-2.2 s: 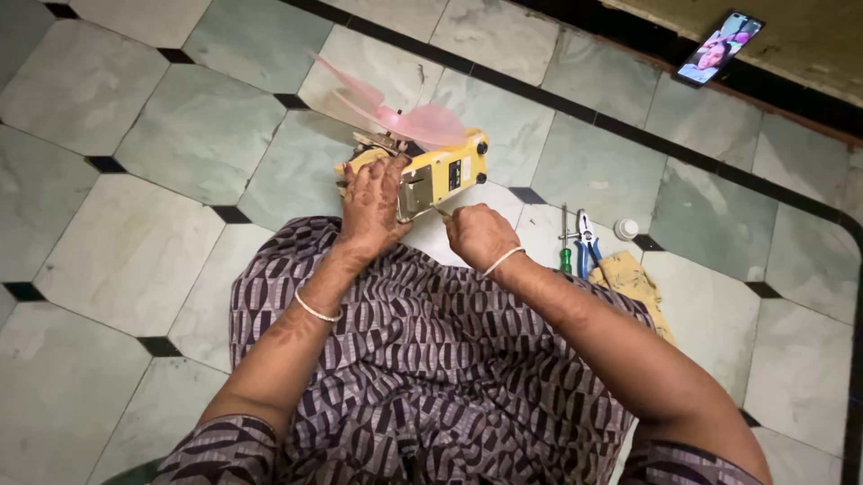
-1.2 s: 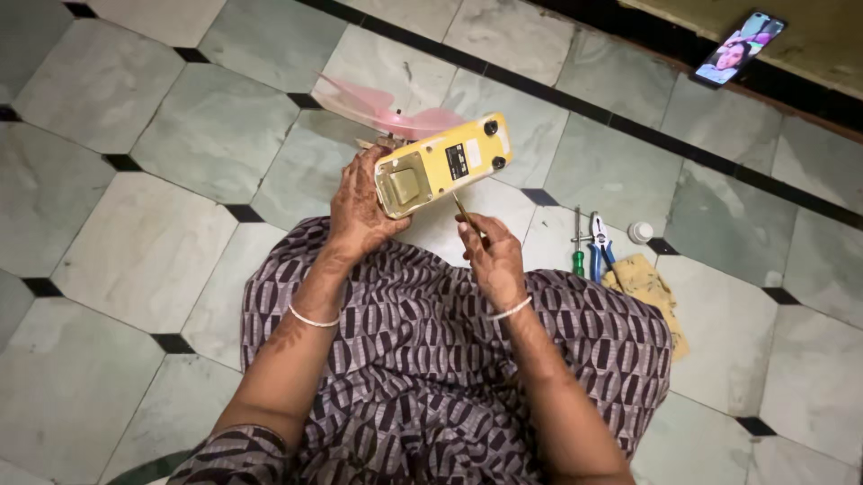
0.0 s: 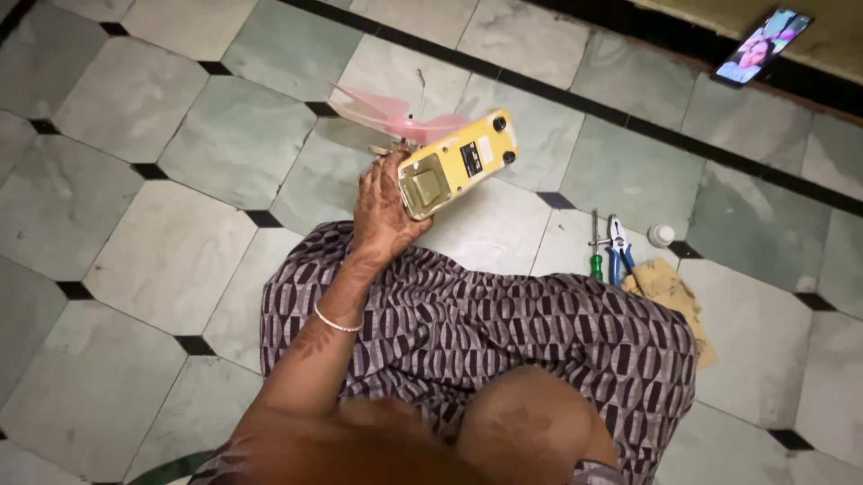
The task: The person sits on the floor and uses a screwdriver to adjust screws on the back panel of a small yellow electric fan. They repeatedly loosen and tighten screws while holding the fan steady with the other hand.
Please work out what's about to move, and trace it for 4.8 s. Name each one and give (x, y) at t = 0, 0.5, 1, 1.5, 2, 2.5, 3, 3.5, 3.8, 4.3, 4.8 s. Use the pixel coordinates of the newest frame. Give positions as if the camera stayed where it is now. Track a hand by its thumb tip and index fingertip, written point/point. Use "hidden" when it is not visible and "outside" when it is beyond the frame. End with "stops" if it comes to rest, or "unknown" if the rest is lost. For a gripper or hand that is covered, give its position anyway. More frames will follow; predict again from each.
small yellow fan with pink blades: (444, 162) (437, 148) stops
yellow-handled screwdriver: hidden hidden (402, 226) (468, 217) (470, 203) (432, 190) (457, 184) (467, 206) (486, 214) (451, 235) (437, 233)
left hand: (428, 219)/(397, 151) (422, 202)/(392, 139) (426, 195)/(390, 133) (419, 196)/(388, 132) (419, 202)/(386, 132) (407, 188)/(359, 119) (430, 201)/(377, 126) (411, 207)/(358, 121) (409, 202)/(366, 128) (413, 204)/(370, 118) (423, 218)/(392, 135)
right hand: (352, 375)/(389, 260) (321, 361)/(364, 231) (390, 272)/(386, 163) (468, 225)/(472, 209) (461, 214)/(470, 196) (395, 200)/(434, 160) (423, 192)/(463, 171) (448, 213)/(454, 194) (465, 227)/(463, 213) (440, 246)/(442, 220) (435, 248)/(433, 223)

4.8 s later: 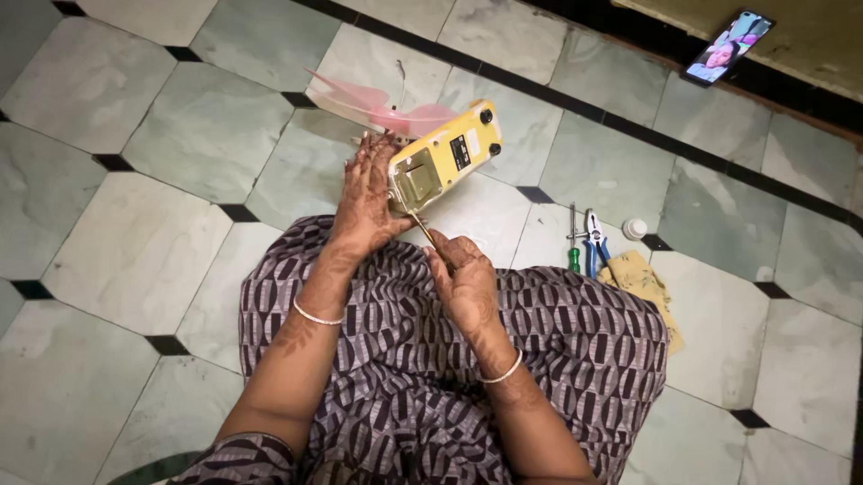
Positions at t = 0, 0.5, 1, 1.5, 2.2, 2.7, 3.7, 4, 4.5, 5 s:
small yellow fan with pink blades: (433, 154) (433, 153) (432, 150) (426, 147) (417, 136) (424, 138) (433, 145) (433, 144) (433, 148) (425, 151)
yellow-handled screwdriver: (433, 241) (426, 244) (425, 239) (427, 221) (414, 213) (410, 219) (438, 219) (439, 221) (463, 215) (429, 245)
left hand: (418, 227)/(390, 144) (426, 221)/(396, 141) (430, 216)/(393, 141) (425, 205)/(383, 140) (422, 195)/(369, 141) (416, 198)/(374, 137) (409, 201)/(395, 141) (419, 192)/(358, 134) (424, 197)/(373, 136) (427, 208)/(362, 141)
right hand: (431, 256)/(429, 231) (424, 255)/(421, 234) (419, 252)/(418, 225) (425, 227)/(423, 226) (413, 216)/(414, 214) (412, 225)/(407, 233) (411, 212)/(445, 175) (412, 215)/(449, 186) (426, 207)/(468, 199) (401, 238)/(426, 184)

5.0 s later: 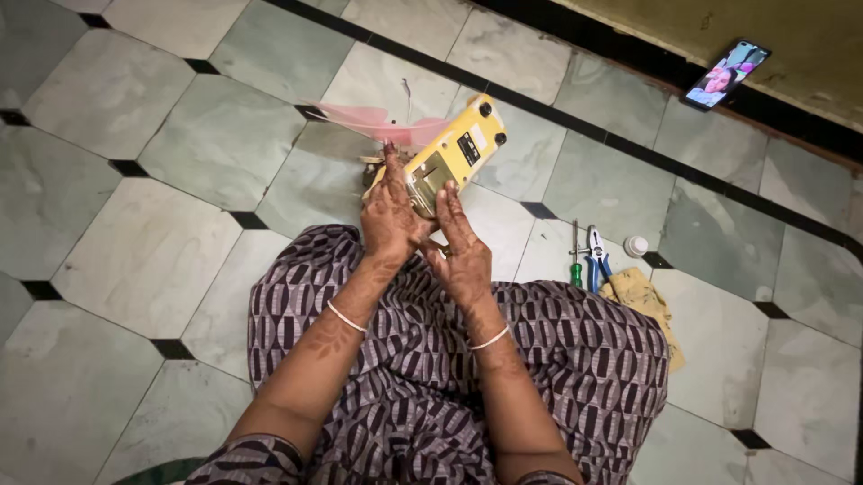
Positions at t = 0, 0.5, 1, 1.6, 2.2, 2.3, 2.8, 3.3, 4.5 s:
small yellow fan with pink blades: (442, 156) (442, 155) (442, 152) (421, 161) (435, 179) (436, 180) (432, 176) (435, 177) (441, 175)
yellow-handled screwdriver: (442, 248) (448, 241) (523, 219) (548, 228) (570, 222) (565, 221) (440, 197) (427, 186) (433, 186)
small metal screw: hidden hidden hidden hidden (549, 208) (529, 203) (401, 193) (398, 200) (413, 191)
left hand: (440, 212)/(381, 145) (428, 224)/(386, 146) (431, 214)/(403, 149) (379, 216)/(375, 158) (387, 227)/(396, 171) (389, 225)/(399, 168) (404, 235)/(410, 178) (411, 240)/(417, 180) (415, 244)/(416, 161)
right hand: (416, 240)/(442, 188) (424, 234)/(437, 190) (515, 207)/(502, 210) (541, 231)/(546, 233) (550, 219)/(551, 218) (532, 210)/(535, 209) (414, 198)/(421, 189) stops

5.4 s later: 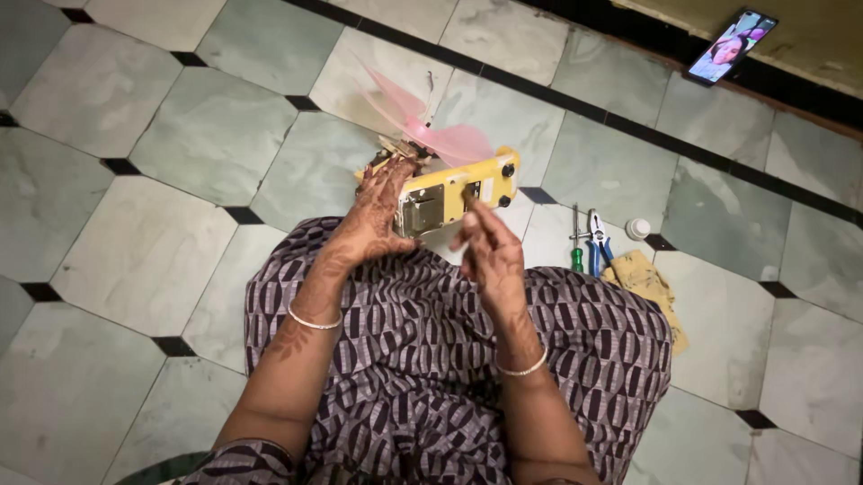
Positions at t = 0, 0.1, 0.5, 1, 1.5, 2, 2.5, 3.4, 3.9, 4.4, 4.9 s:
yellow-handled screwdriver: (471, 205) (458, 219) (463, 237) (458, 240) (439, 217) (438, 220) (438, 214) (440, 214) (454, 233) (454, 234) (438, 223)
right hand: (470, 230)/(467, 195) (462, 240)/(459, 213) (454, 243)/(462, 231) (447, 245)/(456, 233) (449, 235)/(446, 213) (440, 231)/(460, 242) (466, 237)/(449, 215) (440, 223)/(451, 212) (448, 243)/(458, 227) (447, 240)/(455, 225) (468, 245)/(442, 221)

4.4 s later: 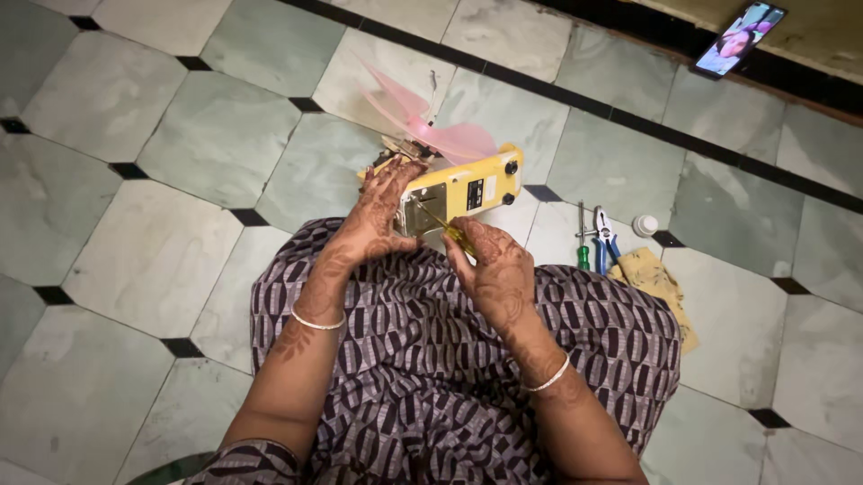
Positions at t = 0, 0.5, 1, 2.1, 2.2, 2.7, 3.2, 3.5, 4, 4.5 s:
yellow-handled screwdriver: (454, 234) (438, 223) (445, 217) (444, 222) (444, 222) (437, 218) (432, 206) (486, 197) (473, 217) (452, 202)
left hand: (418, 247)/(420, 165) (418, 248)/(422, 166) (420, 239)/(414, 163) (422, 245)/(428, 175) (421, 245)/(428, 175) (427, 243)/(428, 173) (427, 250)/(410, 170) (429, 239)/(390, 138) (428, 238)/(409, 159) (428, 240)/(413, 167)
right hand: (448, 240)/(455, 225) (469, 245)/(442, 221) (438, 213)/(450, 215) (469, 252)/(449, 226) (467, 251)/(449, 232) (446, 247)/(440, 224) (429, 206)/(424, 211) (478, 209)/(485, 194) (460, 227)/(467, 209) (467, 217)/(453, 200)

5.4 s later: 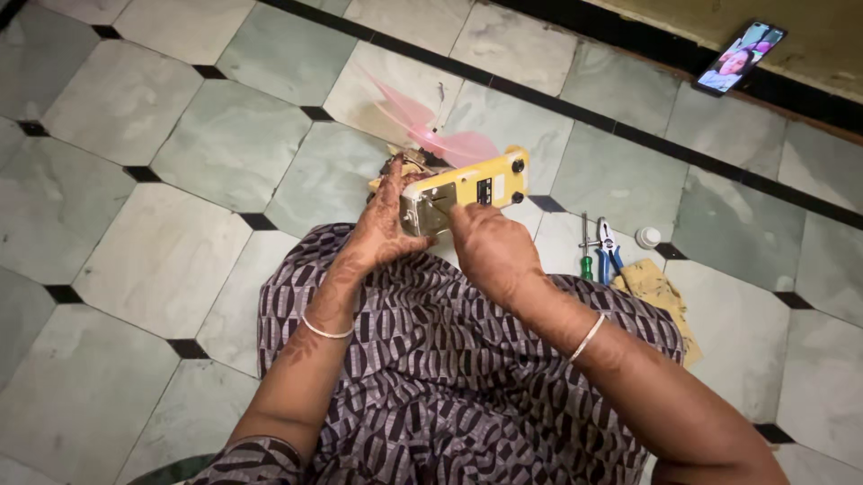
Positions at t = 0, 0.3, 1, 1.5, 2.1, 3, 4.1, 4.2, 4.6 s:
yellow-handled screwdriver: (450, 212) (451, 214) (462, 210) (445, 206) (439, 199) (448, 208) (444, 206) (444, 209) (436, 200)
left hand: (434, 243)/(394, 152) (437, 243)/(396, 153) (436, 247)/(396, 153) (443, 245)/(390, 151) (435, 244)/(380, 149) (433, 244)/(377, 146) (436, 240)/(379, 146) (437, 243)/(382, 148) (427, 237)/(412, 166)
right hand: (463, 230)/(464, 216) (458, 224)/(457, 218) (457, 224)/(464, 215) (468, 218)/(451, 197) (469, 214)/(463, 197) (476, 237)/(458, 205) (465, 226)/(468, 214) (445, 212)/(453, 224) (466, 222)/(460, 203)

